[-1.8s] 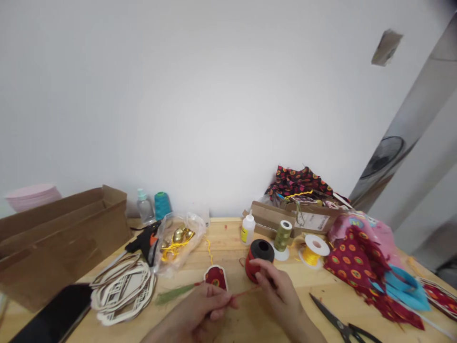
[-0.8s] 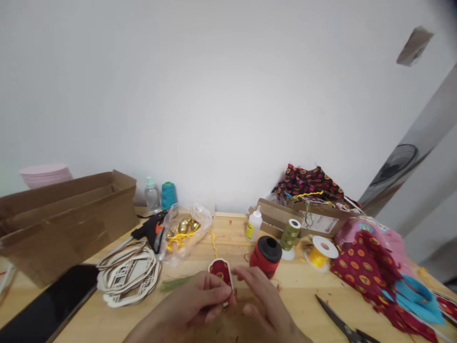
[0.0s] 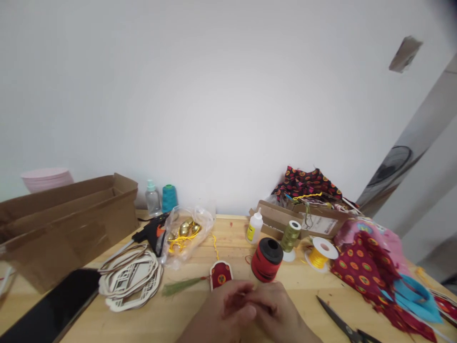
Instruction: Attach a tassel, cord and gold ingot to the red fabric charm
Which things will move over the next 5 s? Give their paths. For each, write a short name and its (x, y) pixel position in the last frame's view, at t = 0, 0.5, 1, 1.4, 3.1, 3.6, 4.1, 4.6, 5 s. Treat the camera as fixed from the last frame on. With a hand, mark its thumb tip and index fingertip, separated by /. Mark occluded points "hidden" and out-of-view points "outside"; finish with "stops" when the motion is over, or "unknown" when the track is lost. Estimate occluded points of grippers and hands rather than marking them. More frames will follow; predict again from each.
black scissors: (348, 332) (348, 332) (348, 332) (348, 332) hidden hidden (348, 315) (344, 309) (344, 309)
length of thin red cord: (250, 301) (246, 303) (250, 304) (247, 287) (233, 291) (214, 280) (221, 274) (226, 272) (233, 278)
left hand: (251, 306)/(255, 287) (248, 297)/(248, 320) (253, 300)/(250, 325) (228, 272)/(231, 284) (206, 259)/(203, 271) (202, 259)/(197, 271) (209, 263)/(204, 272) (227, 275)/(227, 292) (227, 274)/(228, 279)
right hand: (247, 304)/(240, 311) (250, 304)/(242, 303) (252, 301)/(247, 305) (258, 295)/(254, 303) unknown

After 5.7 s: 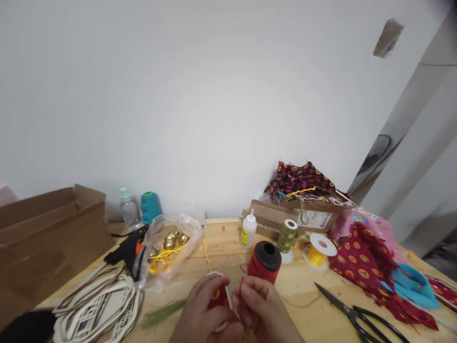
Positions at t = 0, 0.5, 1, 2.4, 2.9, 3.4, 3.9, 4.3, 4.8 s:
length of thin red cord: (239, 291) (235, 305) (225, 306) (235, 290) (229, 304) (229, 304) (231, 303) (230, 301) (231, 298)
left hand: (234, 320)/(233, 315) (237, 311)/(243, 303) (222, 294)/(227, 290) (227, 295)/(236, 287) (235, 304)/(247, 312) (237, 308)/(250, 312) (236, 308)/(241, 332) (230, 298)/(241, 330) (232, 301)/(247, 308)
right hand: (243, 288)/(237, 305) (222, 319)/(214, 330) (230, 336)/(224, 324) (239, 284)/(231, 289) (228, 304)/(221, 305) (232, 303)/(225, 307) (235, 304)/(229, 306) (234, 308)/(226, 306) (236, 305)/(229, 305)

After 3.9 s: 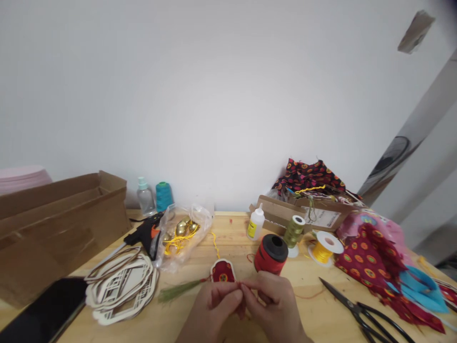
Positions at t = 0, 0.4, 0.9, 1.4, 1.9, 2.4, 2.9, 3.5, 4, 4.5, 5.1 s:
red fabric charm with wooden frame and yellow cord: (224, 275) (224, 275) (224, 275) (224, 275) (224, 275) (224, 275) (224, 275) (224, 275) (224, 275) (224, 275) (225, 289)
length of thin red cord: (241, 285) (240, 283) (241, 281) (242, 284) (239, 286) (241, 287) (256, 331) (238, 293) (238, 295) (232, 276) (240, 282)
left hand: (246, 289)/(250, 310) (240, 280)/(250, 309) (242, 283)/(255, 291) (240, 284)/(246, 275) (237, 284)/(239, 285) (205, 258)/(206, 254) (236, 286)/(239, 295) (236, 284)/(238, 295) (235, 286)/(235, 294) (228, 275)/(233, 276) (224, 313)/(234, 258)
right hand: (244, 286)/(238, 288) (243, 290)/(236, 288) (245, 287)/(239, 286) (239, 288)/(236, 291) (239, 291)/(234, 298) unknown

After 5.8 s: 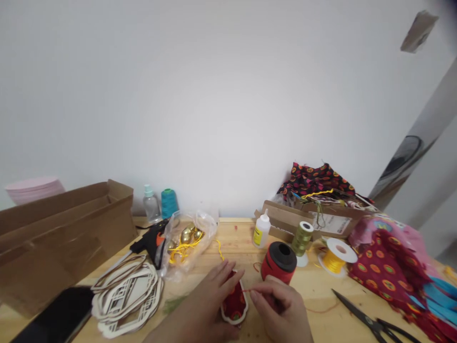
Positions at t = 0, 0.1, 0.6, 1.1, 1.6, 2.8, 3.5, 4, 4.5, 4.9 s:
red fabric charm with wooden frame and yellow cord: (233, 298) (233, 299) (226, 277) (243, 293) (246, 295) (243, 287) (245, 278) (244, 274) (243, 276) (232, 268)
length of thin red cord: (248, 291) (247, 290) (259, 289) (254, 299) (251, 297) (248, 287) (245, 283) (241, 281) (240, 283) (237, 277)
left hand: (230, 338)/(242, 272) (232, 341)/(241, 270) (219, 273)/(231, 250) (233, 283)/(248, 267) (238, 291)/(249, 268) (246, 299)/(254, 270) (243, 284)/(250, 276) (239, 286)/(244, 283) (237, 280)/(241, 283) (221, 265)/(222, 265)
right hand: (253, 291)/(249, 298) (253, 291)/(248, 298) (269, 292)/(264, 295) (269, 295)/(264, 304) (265, 295)/(262, 308) (258, 290)/(250, 288) (255, 285)/(246, 281) (251, 286)/(243, 283) (252, 286)/(244, 285) (254, 285)/(249, 287)

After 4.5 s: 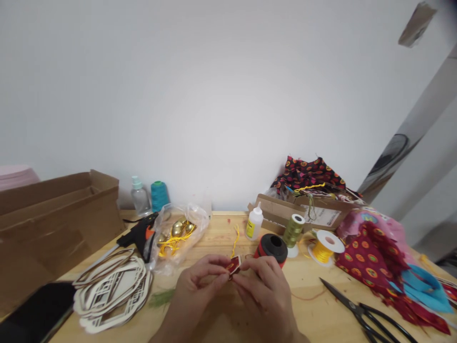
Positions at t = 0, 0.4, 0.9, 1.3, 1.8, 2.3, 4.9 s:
red fabric charm with wooden frame and yellow cord: (234, 268) (224, 261) (223, 275) (218, 288) (220, 269) (230, 298) hidden
length of thin red cord: (231, 275) (228, 269) (228, 281) (227, 290) (229, 276) (236, 286) (249, 284)
left hand: (227, 273)/(231, 275) (211, 258)/(212, 258) (210, 272)/(215, 272) (214, 273)/(220, 283) (204, 271)/(210, 271) (226, 275)/(227, 292) unknown
right hand: (242, 278)/(235, 277) (245, 277)/(240, 279) (239, 284)/(233, 285) (237, 288)/(237, 293) (241, 283)/(237, 288) (244, 287)/(238, 286) (251, 281)/(248, 286)

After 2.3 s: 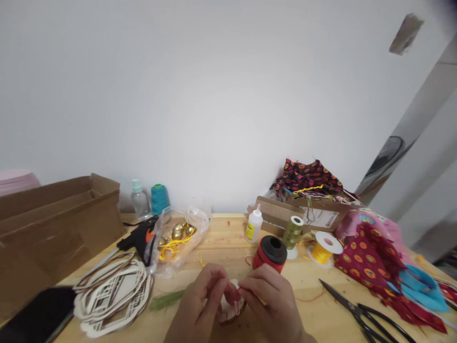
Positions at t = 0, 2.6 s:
length of thin red cord: (237, 288) (250, 286)
right hand: (244, 289)/(239, 288) (252, 283)/(248, 287)

